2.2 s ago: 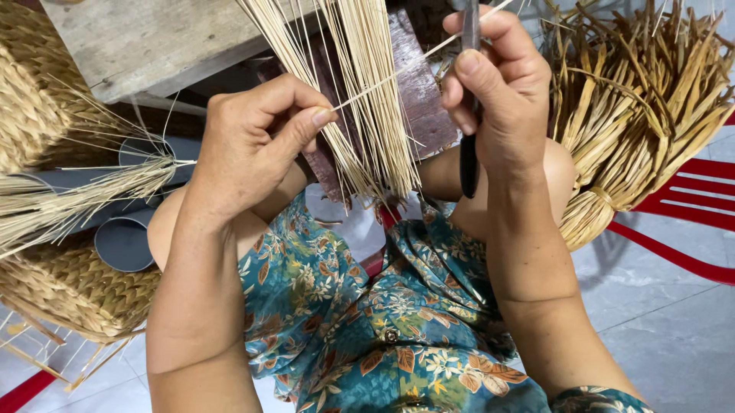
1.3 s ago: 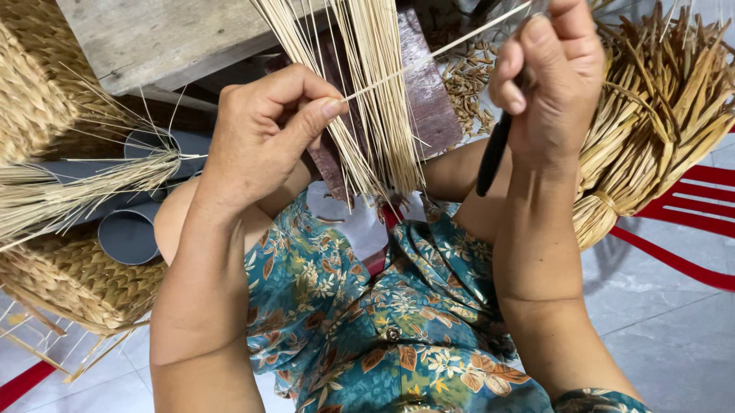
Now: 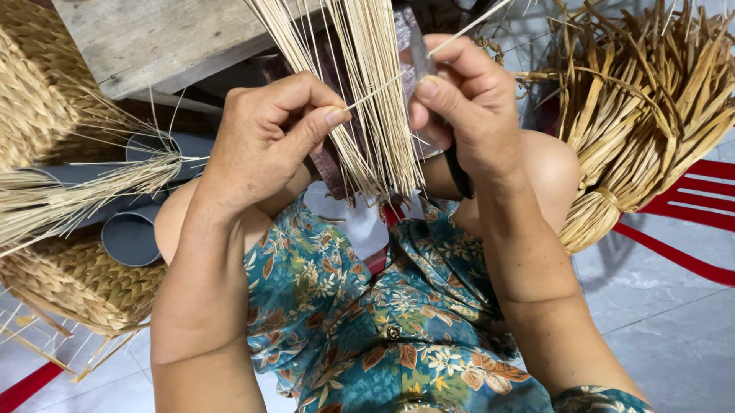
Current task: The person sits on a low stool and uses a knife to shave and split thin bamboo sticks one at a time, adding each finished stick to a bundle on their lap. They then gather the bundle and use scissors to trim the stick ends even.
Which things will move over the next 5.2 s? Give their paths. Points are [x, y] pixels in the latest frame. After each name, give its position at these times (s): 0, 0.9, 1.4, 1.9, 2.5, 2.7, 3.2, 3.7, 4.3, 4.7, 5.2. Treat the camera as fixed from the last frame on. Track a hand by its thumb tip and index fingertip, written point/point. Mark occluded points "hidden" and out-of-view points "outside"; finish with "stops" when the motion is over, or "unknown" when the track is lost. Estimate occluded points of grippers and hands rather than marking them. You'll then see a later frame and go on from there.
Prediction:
black-handled knife: [440, 117] [455, 133] [476, 150] [495, 166] [478, 99] [505, 79] [552, 93] [395, 167] [426, 107] [394, 131] [494, 96]
thin bamboo stick: [396, 78] [350, 71] [341, 40] [334, 35] [325, 28] [394, 13] [417, 61] [365, 78] [315, 94] [360, 105] [391, 82]
left hand: [340, 113]/[336, 115] [372, 69]/[369, 61] [328, 56]/[312, 39] [266, 21]/[261, 1] [271, 92]/[266, 78] [280, 99]/[277, 86] [289, 116]/[291, 103] [233, 59]/[244, 50] [365, 136]/[373, 121] [342, 118]/[346, 95] [321, 136]/[333, 132]

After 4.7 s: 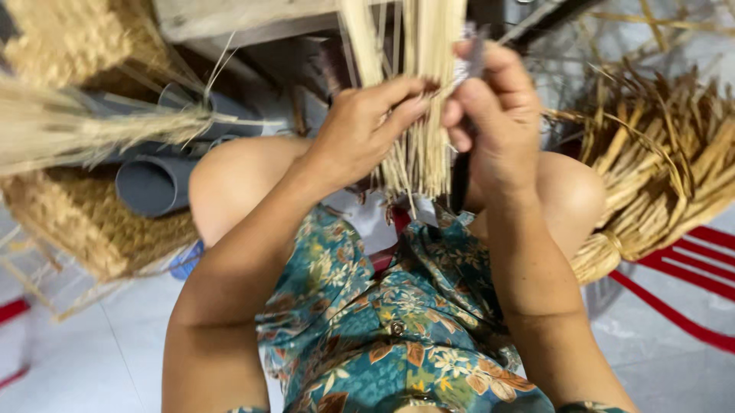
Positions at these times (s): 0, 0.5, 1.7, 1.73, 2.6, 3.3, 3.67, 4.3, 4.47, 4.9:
black-handled knife: [467, 124] [571, 110] [535, 134] [545, 134] [485, 128] [401, 123] [417, 108] [428, 109] [434, 101] [432, 96]
thin bamboo stick: [442, 92] [480, 76] [477, 85] [481, 84] hidden hidden hidden hidden hidden hidden
bundle of bamboo sticks: [413, 63] [413, 63] [413, 63] [413, 63] [413, 63] [409, 56] [399, 61] [402, 67] stops
left hand: [424, 100]/[431, 79] [399, 113]/[408, 112] [432, 114]/[443, 120] [432, 115]/[444, 121] [358, 32]/[348, 18] [385, 50]/[378, 53] [382, 40]/[382, 45] [396, 54]/[395, 53] [396, 48]/[396, 50] [404, 60]/[398, 55]
right hand: [470, 82]/[467, 59] [589, 47]/[591, 23] [544, 59]/[541, 50] [558, 57]/[554, 50] [471, 72]/[467, 52] [367, 96]/[373, 56] [388, 78]/[394, 56] [393, 62]/[402, 49] [404, 54]/[413, 50] [406, 54]/[414, 61]

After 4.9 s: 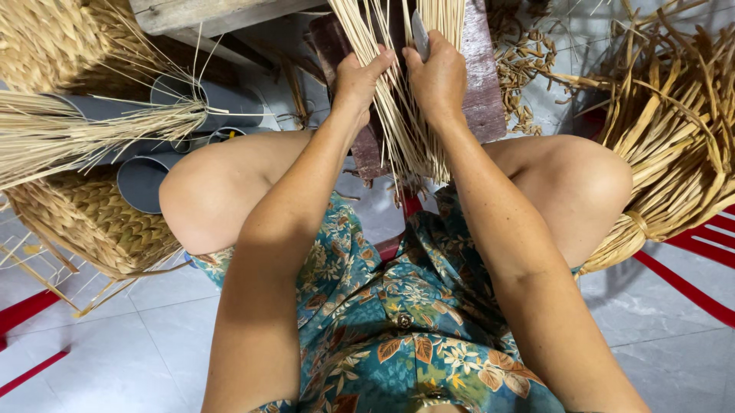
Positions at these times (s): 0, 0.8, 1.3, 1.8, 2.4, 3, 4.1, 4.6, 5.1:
black-handled knife: [432, 80] [450, 71] [424, 81] [430, 70] [441, 72] [432, 71] [438, 73] [447, 77] [474, 73]
bundle of bamboo sticks: [393, 57] [396, 63] [392, 66] [399, 65] [387, 66] [391, 68] [399, 70] [404, 69] [401, 76]
left hand: [400, 39]/[394, 33] [389, 31]/[387, 32] [392, 27]/[393, 25] [407, 42]/[401, 35] [390, 25]/[392, 28] [403, 37]/[392, 22] [413, 43]/[400, 30] [422, 45]/[413, 24] [401, 43]/[394, 25]
right hand: [400, 33]/[410, 41] [424, 2]/outside [384, 17]/[387, 13] [386, 8]/[390, 16] outside/[399, 13] [396, 24]/[420, 18] [409, 20]/[405, 20] [399, 12]/[402, 24] outside

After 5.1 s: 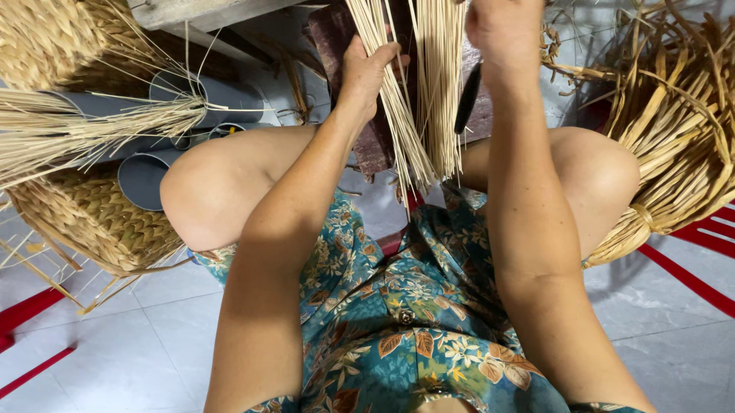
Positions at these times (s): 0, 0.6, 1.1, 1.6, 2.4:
black-handled knife: [477, 63] [619, 113] [580, 121] [590, 48] [478, 45]
thin bamboo stick: hidden [493, 119] [454, 51] [266, 26] outside
bundle of bamboo sticks: [402, 69] [403, 40] [410, 5] stops
left hand: [402, 34]/[394, 16] [395, 23]/[360, 7] [442, 75]/[461, 69] outside outside
right hand: outside outside [483, 2]/[487, 8] outside outside

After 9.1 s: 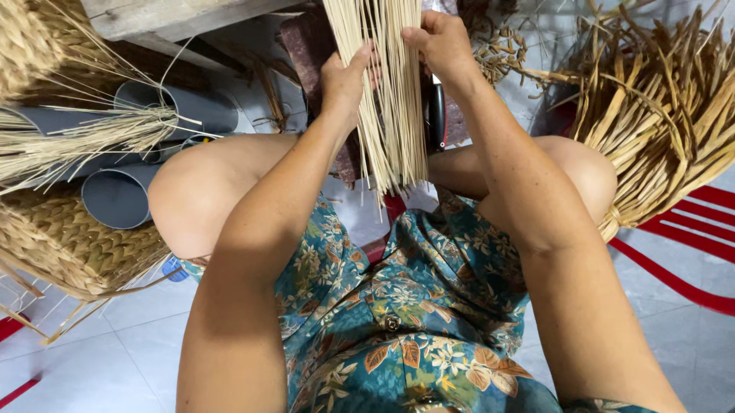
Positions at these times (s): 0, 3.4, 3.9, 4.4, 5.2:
bundle of bamboo sticks: [385, 63] [361, 48] [361, 53] [361, 57] outside
right hand: [387, 15]/[386, 22] [325, 32]/[324, 20] unknown

